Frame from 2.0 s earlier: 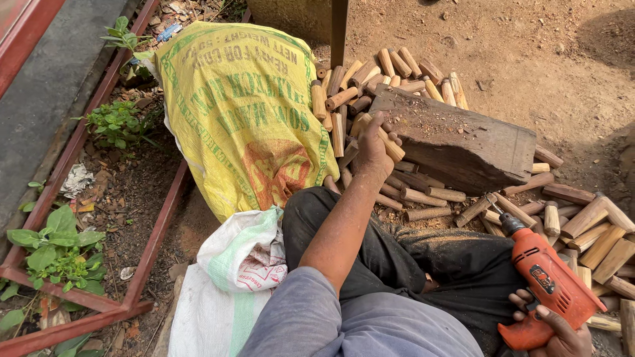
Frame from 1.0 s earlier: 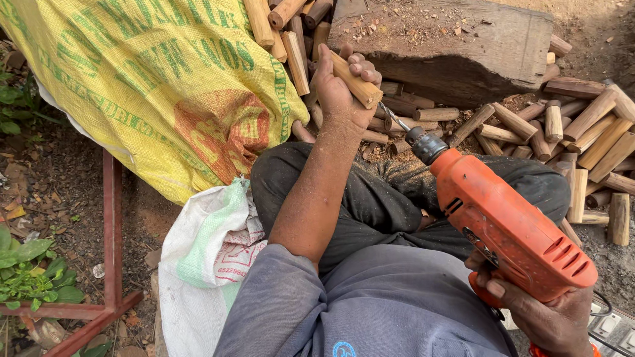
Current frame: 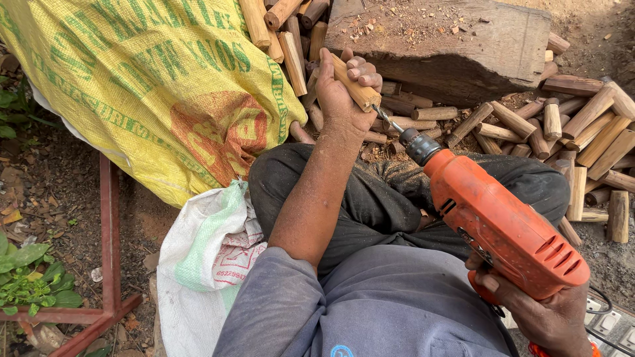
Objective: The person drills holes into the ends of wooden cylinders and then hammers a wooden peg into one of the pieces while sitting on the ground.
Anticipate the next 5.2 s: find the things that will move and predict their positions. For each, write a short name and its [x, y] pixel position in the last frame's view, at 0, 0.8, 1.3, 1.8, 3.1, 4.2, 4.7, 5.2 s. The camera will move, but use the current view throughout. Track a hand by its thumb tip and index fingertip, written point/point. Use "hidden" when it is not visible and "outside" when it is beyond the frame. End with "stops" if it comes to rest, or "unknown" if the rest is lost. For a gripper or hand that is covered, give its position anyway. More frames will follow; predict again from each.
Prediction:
orange electric drill: [498, 224] [445, 221] [435, 224] [498, 246] [487, 249] [478, 262] [471, 269] [474, 264]
light brown wooden cylinder: [352, 82] [347, 86] [347, 84] [429, 91] [424, 87] [425, 92] stops
left hand: [320, 52]/[347, 52] [316, 55]/[331, 63] [332, 53]/[338, 63] [437, 67]/[433, 82] [428, 60]/[425, 72] [430, 66]/[426, 79] stops
right hand: [487, 276]/[495, 230] [445, 272]/[481, 214] [438, 274]/[471, 217] [478, 292]/[533, 248] [484, 279]/[517, 248] [489, 304]/[522, 260] [494, 306]/[506, 272] [487, 306]/[518, 262]

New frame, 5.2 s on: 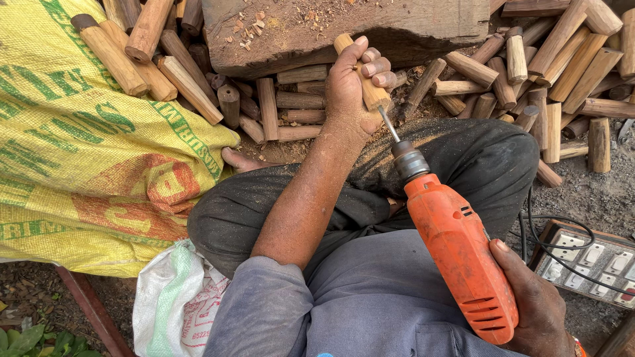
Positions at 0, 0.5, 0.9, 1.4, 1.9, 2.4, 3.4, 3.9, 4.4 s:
right hand: [475, 291]/[501, 245] [481, 285]/[497, 248] [473, 290]/[501, 246] [471, 291]/[502, 245] [474, 286]/[498, 244] [473, 287]/[495, 245] [466, 282]/[497, 244] [464, 282]/[494, 240] [476, 278]/[489, 245]

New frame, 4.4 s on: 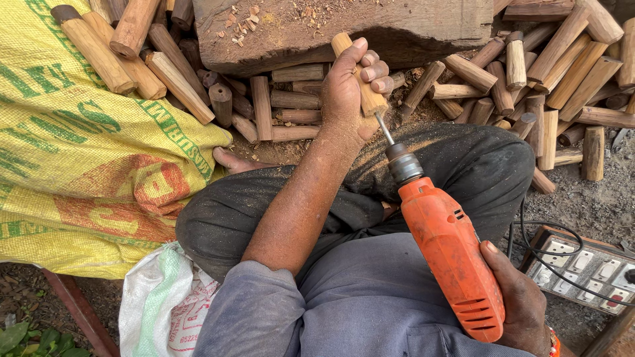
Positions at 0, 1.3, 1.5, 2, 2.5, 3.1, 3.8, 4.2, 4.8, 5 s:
orange electric drill: [447, 252] [459, 238] [461, 237] [453, 238] [448, 241] [445, 243] [447, 242] [448, 242] [442, 238] [441, 241]
left hand: [358, 42]/[356, 56] [361, 44]/[363, 51] [370, 46]/[368, 52] [371, 50]/[369, 50] [369, 50]/[367, 48] [369, 50]/[366, 49] [370, 49]/[367, 49] [352, 52]/[366, 47] [358, 51]/[360, 51] [359, 49]/[361, 50]
right hand: [471, 282]/[485, 251] [452, 281]/[501, 235] [450, 281]/[501, 234] [444, 277]/[484, 238] [447, 271]/[466, 244] [441, 271]/[483, 241] [458, 264]/[478, 240] [447, 270]/[473, 243] [439, 275]/[480, 237] [436, 275]/[477, 241]

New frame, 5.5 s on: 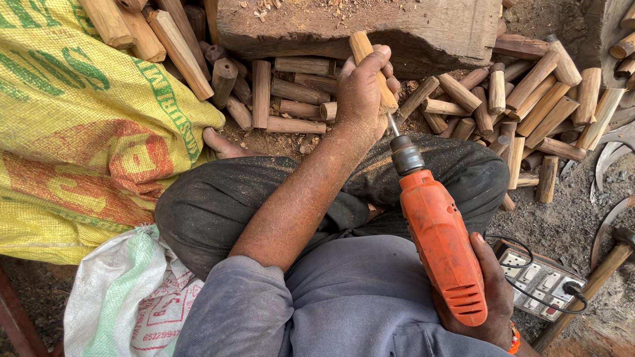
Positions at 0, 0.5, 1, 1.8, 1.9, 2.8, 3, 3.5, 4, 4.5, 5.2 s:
orange electric drill: [440, 240] [439, 241] [437, 242] [450, 232] [452, 231] [443, 241] [443, 240] [442, 241] [443, 240] stops
left hand: [384, 50]/[383, 53] [386, 50]/[385, 50] [386, 52]/[385, 51] [396, 60]/[389, 65] [396, 62]/[391, 65] [397, 65]/[393, 62] stops
right hand: [432, 273]/[474, 240] [434, 272]/[473, 240] [440, 269]/[471, 242] [436, 279]/[486, 230] [436, 278]/[487, 230] [437, 270]/[476, 241] [439, 271]/[475, 242] [455, 266]/[467, 244] [456, 265]/[466, 240] [438, 273]/[482, 242] [433, 273]/[480, 235]

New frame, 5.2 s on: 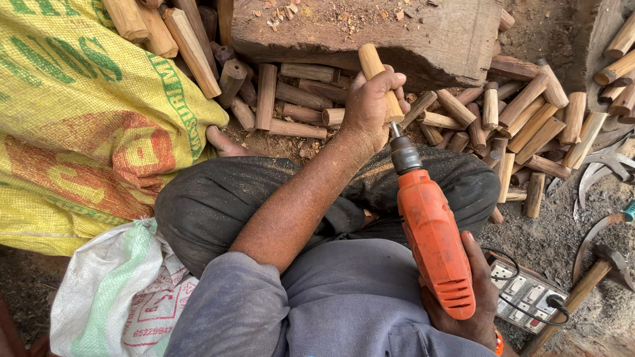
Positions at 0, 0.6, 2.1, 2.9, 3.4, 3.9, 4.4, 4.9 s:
orange electric drill: [434, 238] [434, 240] [429, 230] [435, 225] [437, 229] [433, 227] [428, 225] [428, 217]
right hand: [423, 275]/[469, 238] [476, 242]/[447, 234] [418, 270]/[466, 232] [417, 268]/[469, 225] [419, 268]/[471, 226] [420, 262]/[467, 228] [421, 252]/[453, 224] [416, 260]/[461, 218]

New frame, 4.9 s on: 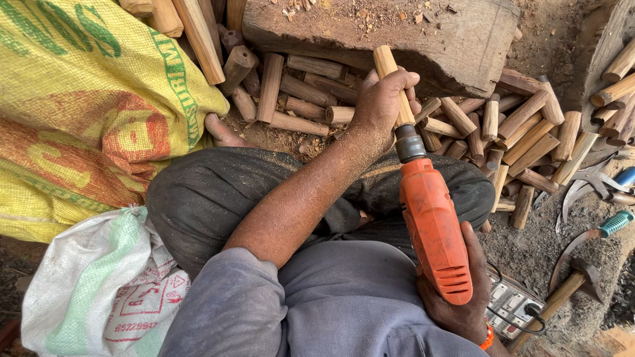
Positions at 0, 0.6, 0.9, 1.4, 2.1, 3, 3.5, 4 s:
orange electric drill: [434, 226] [470, 253] [482, 236] [474, 227] [473, 226] [594, 231] [630, 181] outside
light brown wooden cylinder: [395, 86] [372, 62] [331, 88] [352, 103] [338, 138] stops
left hand: [413, 73]/[406, 74] [395, 56]/[394, 52] [346, 112]/[335, 96] [363, 128]/[364, 101] [346, 150]/[355, 133] [333, 141]/[332, 123] stops
right hand: [419, 269]/[468, 229] [451, 300]/[462, 263] [473, 275]/[469, 239] [472, 264]/[457, 229] [473, 264]/[460, 230] [588, 246]/[583, 228] outside outside

